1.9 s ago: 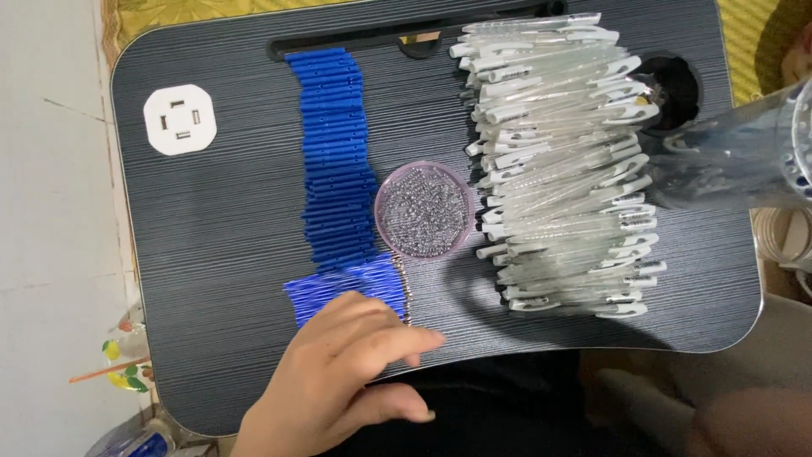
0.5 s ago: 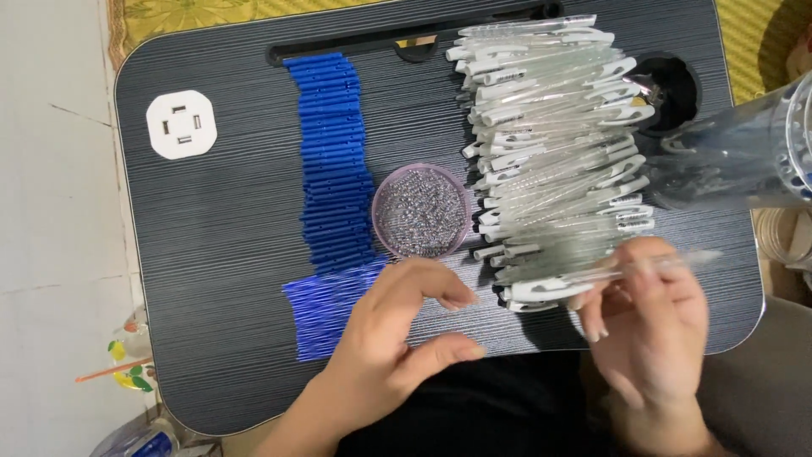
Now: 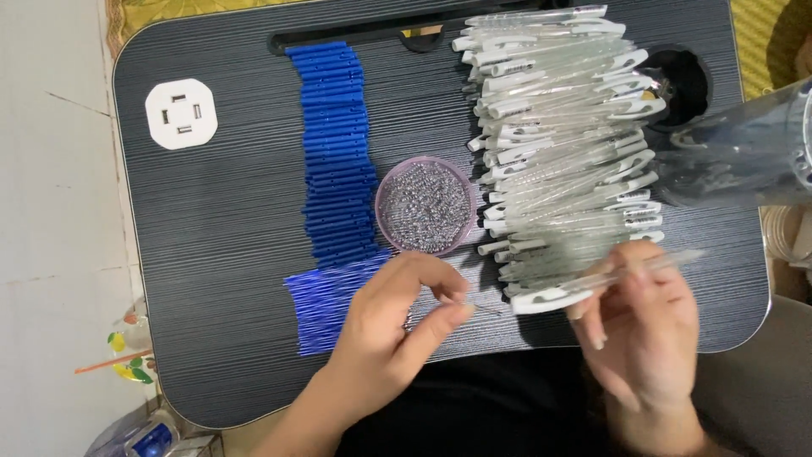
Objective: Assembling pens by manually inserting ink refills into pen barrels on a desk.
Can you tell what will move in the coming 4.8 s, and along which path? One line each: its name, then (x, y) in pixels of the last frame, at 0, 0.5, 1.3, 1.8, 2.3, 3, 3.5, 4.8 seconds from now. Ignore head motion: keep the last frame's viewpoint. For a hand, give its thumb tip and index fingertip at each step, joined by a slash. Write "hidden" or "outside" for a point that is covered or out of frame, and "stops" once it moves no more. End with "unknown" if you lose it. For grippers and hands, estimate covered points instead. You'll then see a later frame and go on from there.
clear pen barrel with white clip: (609, 281) (650, 272) (596, 294) (658, 286) (624, 286) (543, 300) (574, 298) (524, 327)
thin blue ink refill: hidden hidden hidden hidden hidden (403, 304) (574, 295) (538, 326)
small metal spring: (485, 308) (487, 315) (490, 325) hidden hidden hidden hidden hidden
left hand: (465, 308)/(463, 296) (446, 324)/(471, 306) (485, 323)/(478, 327) (299, 271)/(295, 267) (297, 279)/(292, 280) (361, 309)/(350, 308) (356, 269)/(344, 254) (433, 348)/(423, 343)
right hand: (625, 272)/(608, 283) (669, 268)/(653, 275) (605, 283)/(600, 298) (666, 259)/(652, 265) (640, 265)/(629, 271) (552, 302)/(544, 293) (596, 276)/(583, 282) (537, 315)/(529, 341)

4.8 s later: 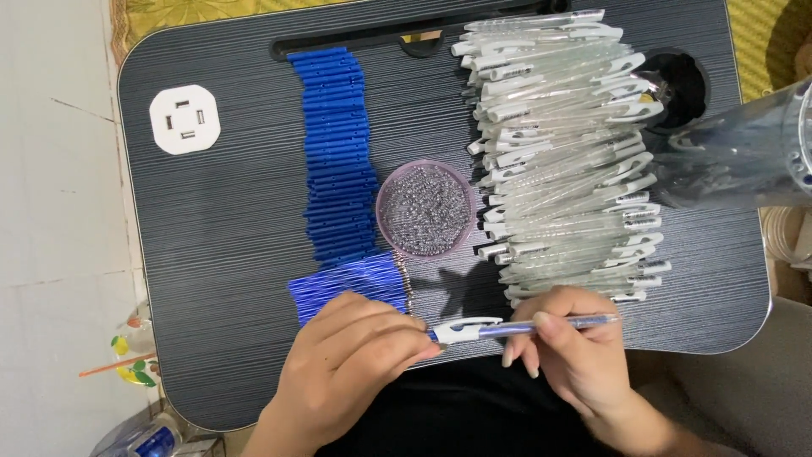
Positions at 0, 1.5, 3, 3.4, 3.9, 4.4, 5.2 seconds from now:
clear pen barrel with white clip: (525, 328) (559, 395) hidden hidden hidden hidden hidden
clear pen barrel with white clip: hidden hidden (563, 316) (566, 336) (557, 333) stops
thin blue ink refill: (539, 326) (565, 396) hidden hidden hidden hidden hidden
blue pen plunger: (431, 335) (427, 357) hidden hidden hidden hidden hidden
left hand: (435, 348)/(424, 343) (438, 362)/(433, 352) (437, 240)/(430, 227) (424, 227)/(433, 239) (415, 217)/(403, 230) (428, 231)/(409, 219) (400, 251)/(391, 255)
right hand: (539, 316)/(530, 342) (568, 422)/(545, 377) (573, 315)/(603, 330) (573, 325)/(603, 340) (562, 335)/(568, 324) stops

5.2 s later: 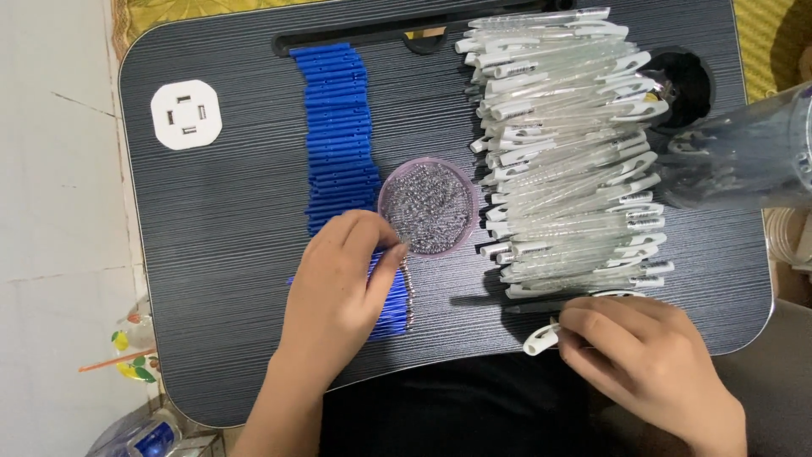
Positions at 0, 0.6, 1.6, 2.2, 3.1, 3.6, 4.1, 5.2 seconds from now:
clear pen barrel with white clip: (556, 333) (557, 333) (555, 334) (549, 299) (554, 325) (582, 334) (576, 335) (573, 336)
left hand: (402, 250)/(393, 253) (412, 233)/(416, 211) (415, 223)/(425, 202) (468, 294)/(480, 295) (478, 319)/(478, 290) (460, 301)/(468, 283) (497, 363)/(490, 359) (302, 287)/(292, 285)
right hand: (561, 329)/(569, 327) (561, 332)/(568, 326) (558, 333)/(566, 326) (558, 308)/(559, 292) (548, 324)/(548, 312) (552, 329)/(558, 315) stops

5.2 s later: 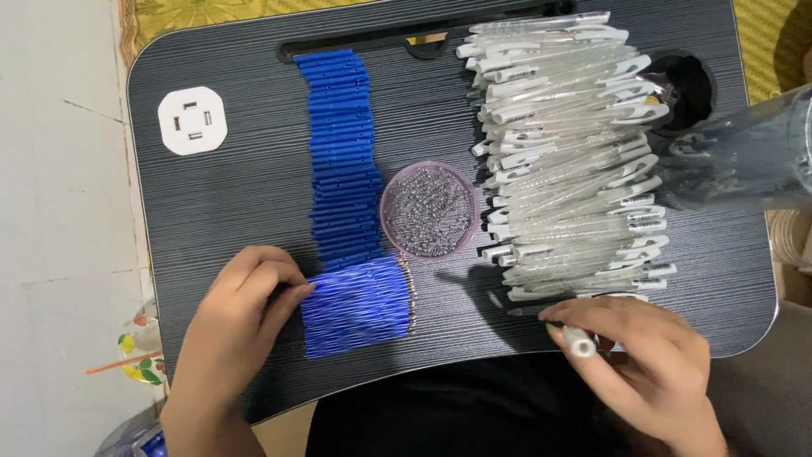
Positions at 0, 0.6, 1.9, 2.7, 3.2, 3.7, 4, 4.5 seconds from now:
clear pen barrel with white clip: (575, 338) (520, 305) (546, 343) (509, 335) (499, 318) (492, 363) (491, 354) (497, 337)
thin blue ink refill: hidden (409, 315) hidden (511, 335) (498, 318) (495, 363) (492, 354) (496, 338)
blue pen plunger: hidden hidden hidden (400, 299) (430, 317) (446, 367) (440, 362) hidden
left hand: (306, 288)/(296, 286) (357, 324)/(344, 310) (342, 267)/(335, 266) (369, 304)/(370, 293) (399, 330)/(410, 315) (447, 381)/(442, 362) (457, 373)/(429, 370) (451, 334)/(417, 355)
right hand: (557, 334)/(558, 323) (511, 299)/(509, 293) (525, 333)/(530, 322) (506, 336)/(502, 310) (496, 321)/(490, 297) (491, 373)/(472, 338) (488, 361)/(475, 327) (516, 329)/(493, 313)

